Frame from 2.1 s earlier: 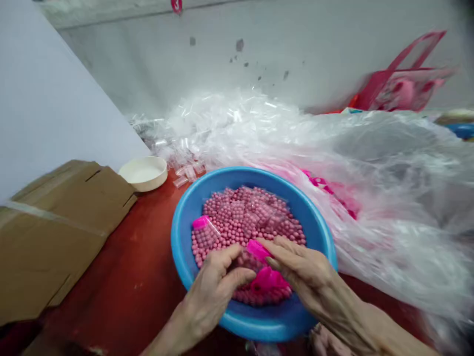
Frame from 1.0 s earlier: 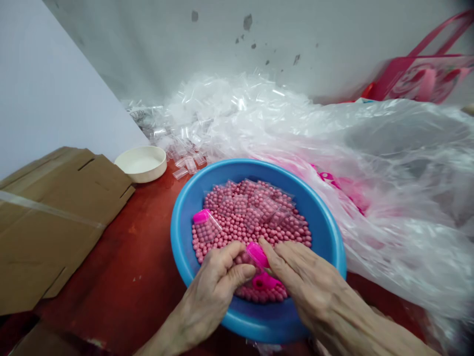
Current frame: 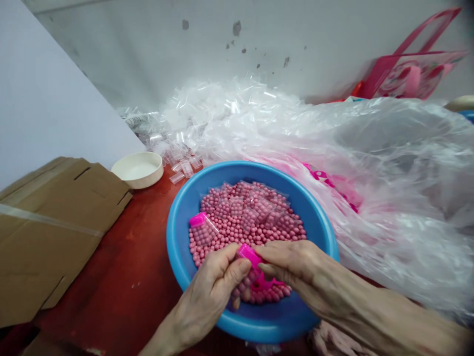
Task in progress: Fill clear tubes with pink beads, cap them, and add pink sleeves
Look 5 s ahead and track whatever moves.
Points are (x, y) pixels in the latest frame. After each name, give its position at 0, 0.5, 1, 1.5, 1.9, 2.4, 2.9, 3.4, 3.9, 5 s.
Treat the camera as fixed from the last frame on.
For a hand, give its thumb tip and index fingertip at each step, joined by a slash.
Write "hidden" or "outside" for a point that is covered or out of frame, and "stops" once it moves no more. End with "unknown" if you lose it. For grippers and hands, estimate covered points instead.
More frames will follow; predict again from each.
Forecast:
clear tube of pink beads: (243, 275) (244, 268) (239, 268) (241, 265) (241, 264) (234, 257) (242, 257) (238, 264) stops
pink flip-top cap: (250, 256) (252, 256) (247, 260) (267, 252) (285, 245) (262, 230) (253, 239) (242, 249) (242, 246) (237, 246)
left hand: (250, 257)/(250, 277) (252, 276)/(252, 285) (250, 269)/(250, 285) (250, 272)/(255, 254) (254, 272)/(257, 253) (244, 256)/(247, 241) (249, 257)/(250, 237) (252, 265)/(257, 247) (245, 255)/(249, 244) (239, 257)/(244, 234)
right hand: (258, 261)/(257, 278) (269, 260)/(251, 260) (276, 277)/(244, 245) unknown

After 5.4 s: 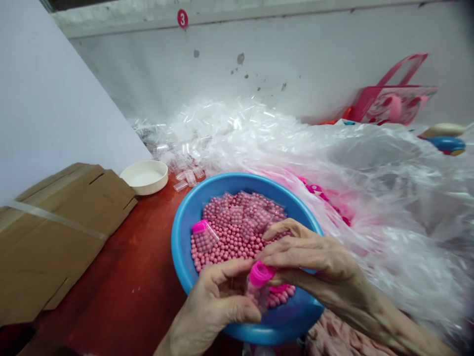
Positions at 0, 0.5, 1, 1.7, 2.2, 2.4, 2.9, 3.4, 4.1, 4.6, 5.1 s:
clear tube of pink beads: (256, 293) (265, 293) (259, 289) (252, 288) (252, 284) (257, 288) (255, 288) (246, 281) (255, 297) (259, 294) (244, 273)
pink flip-top cap: (261, 273) (292, 288) (277, 280) (261, 268) (254, 263) (252, 257) (252, 260) (247, 256) (267, 279) (269, 277) (243, 249)
left hand: (273, 314)/(275, 277) (287, 329)/(279, 281) (285, 318)/(277, 280) (275, 299)/(269, 279) (261, 275)/(260, 261) (251, 266)/(246, 248) (250, 274)/(241, 250) (244, 260)/(243, 243) (262, 276)/(270, 273) (260, 274)/(268, 265) (235, 249)/(234, 229)
right hand: (270, 278)/(259, 270) (315, 286)/(291, 281) (300, 293)/(270, 287) (269, 280)/(261, 261) (264, 279)/(247, 258) (247, 305)/(249, 248) (253, 287)/(251, 246) (242, 286)/(249, 248) (279, 210)/(244, 226) (266, 228)/(258, 253) (241, 287)/(239, 235)

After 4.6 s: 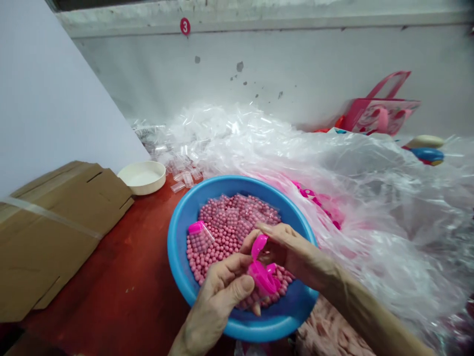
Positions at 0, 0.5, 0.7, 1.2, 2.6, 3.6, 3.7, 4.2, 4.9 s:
clear tube of pink beads: (252, 292) (232, 271) (229, 272) (221, 265) (221, 274) (205, 237) (205, 237) stops
pink flip-top cap: (261, 274) (235, 247) (235, 253) (222, 240) (216, 284) (202, 221) (201, 223) (203, 223) (206, 223)
pink flip-top cap: hidden hidden hidden hidden hidden hidden hidden (233, 271) (232, 259)
left hand: (253, 272)/(261, 264) (230, 248)/(229, 228) (236, 256)/(237, 237) (220, 243)/(218, 228) (226, 229)/(244, 252) (200, 238)/(208, 232) (200, 232)/(206, 229) (214, 214)/(216, 207) (216, 205)/(215, 200)
right hand: (259, 228)/(252, 251) (235, 285)/(234, 234) (241, 273)/(234, 244) (222, 278)/(219, 255) (218, 287)/(209, 283) (247, 255)/(247, 266) (243, 264)/(236, 268) (241, 266)/(231, 268) (234, 260)/(238, 268)

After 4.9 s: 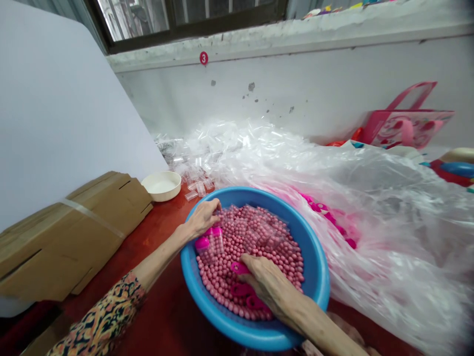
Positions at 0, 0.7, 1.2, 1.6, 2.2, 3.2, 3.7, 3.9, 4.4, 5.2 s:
clear tube of pink beads: (217, 212) (229, 236) (239, 260) (238, 264) (235, 268) (236, 275) (240, 276) (238, 272) (234, 269) (231, 271)
pink flip-top cap: (239, 268) (243, 242) (247, 247) (242, 251) (241, 258) (242, 262) (243, 258) (242, 254) (236, 251) (233, 255)
left hand: (226, 214)/(225, 210) (244, 244)/(237, 236) (254, 266)/(255, 255) (252, 276)/(257, 261) (250, 280)/(252, 267) (247, 268)/(244, 283) (244, 268)/(251, 254) (240, 265)/(245, 242) (236, 256)/(240, 239) (233, 259)/(237, 240)
right hand: (241, 269)/(245, 277) (243, 247)/(238, 252) (254, 246)/(260, 270) (250, 251)/(254, 272) (254, 263)/(237, 253) (268, 271)/(239, 246) (237, 290)/(243, 254) (230, 276)/(247, 263) (233, 277)/(237, 253) (235, 275)/(231, 258)

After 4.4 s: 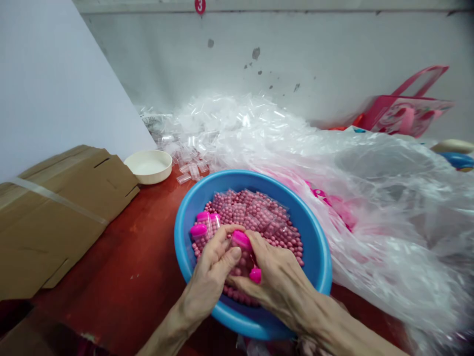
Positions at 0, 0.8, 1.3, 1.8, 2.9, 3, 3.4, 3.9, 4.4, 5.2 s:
clear tube of pink beads: (239, 260) (239, 266) (240, 261) (241, 267) hidden hidden (201, 243) stops
pink flip-top cap: (241, 240) (238, 245) (241, 240) (248, 250) hidden hidden hidden hidden (199, 231) (199, 231)
clear tube of pink beads: hidden hidden hidden hidden hidden hidden hidden (231, 208) (255, 238) (253, 261)
pink flip-top cap: hidden hidden hidden hidden (236, 270) (234, 271) (236, 275) (258, 239) (277, 226) (268, 254)
left hand: (242, 246)/(245, 228) (240, 251)/(243, 229) (241, 250)/(242, 228) (250, 256)/(254, 238) (221, 216)/(220, 217) (229, 211)/(227, 211) (232, 211)/(228, 205) (236, 208)/(233, 201) (261, 246)/(257, 237) (262, 270)/(274, 259)
right hand: (237, 268)/(241, 242) (240, 267)/(235, 249) (235, 268)/(233, 232) (246, 268)/(246, 238) (249, 277)/(235, 270) (247, 280)/(236, 274) (249, 282)/(240, 283) (255, 241)/(263, 256) (286, 224)/(273, 241) (271, 244)/(255, 253)

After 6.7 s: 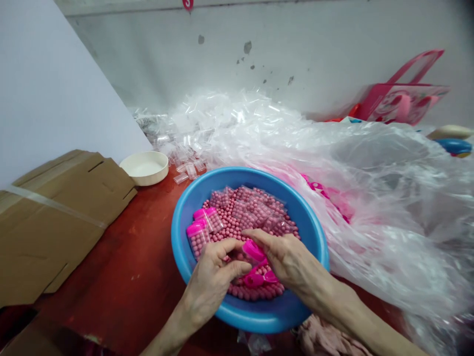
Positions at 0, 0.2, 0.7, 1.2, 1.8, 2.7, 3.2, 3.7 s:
clear tube of pink beads: (241, 259) (239, 258) (241, 259) (236, 254) (247, 253) (250, 258) (231, 236) (225, 234)
pink flip-top cap: (253, 250) (251, 249) (254, 251) (243, 243) (252, 238) (258, 238) (250, 246) (244, 252)
left hand: (253, 264)/(255, 266) (251, 261)/(255, 260) (253, 260)/(259, 249) (249, 256)/(248, 256) (255, 263)/(254, 248) (255, 262)/(261, 248) (234, 237)/(231, 222) (231, 236)/(229, 221)
right hand: (264, 247)/(242, 238) (270, 253)/(252, 245) (264, 249)/(249, 235) (264, 252)/(237, 232) (243, 266)/(245, 225) (262, 229)/(255, 244) unknown

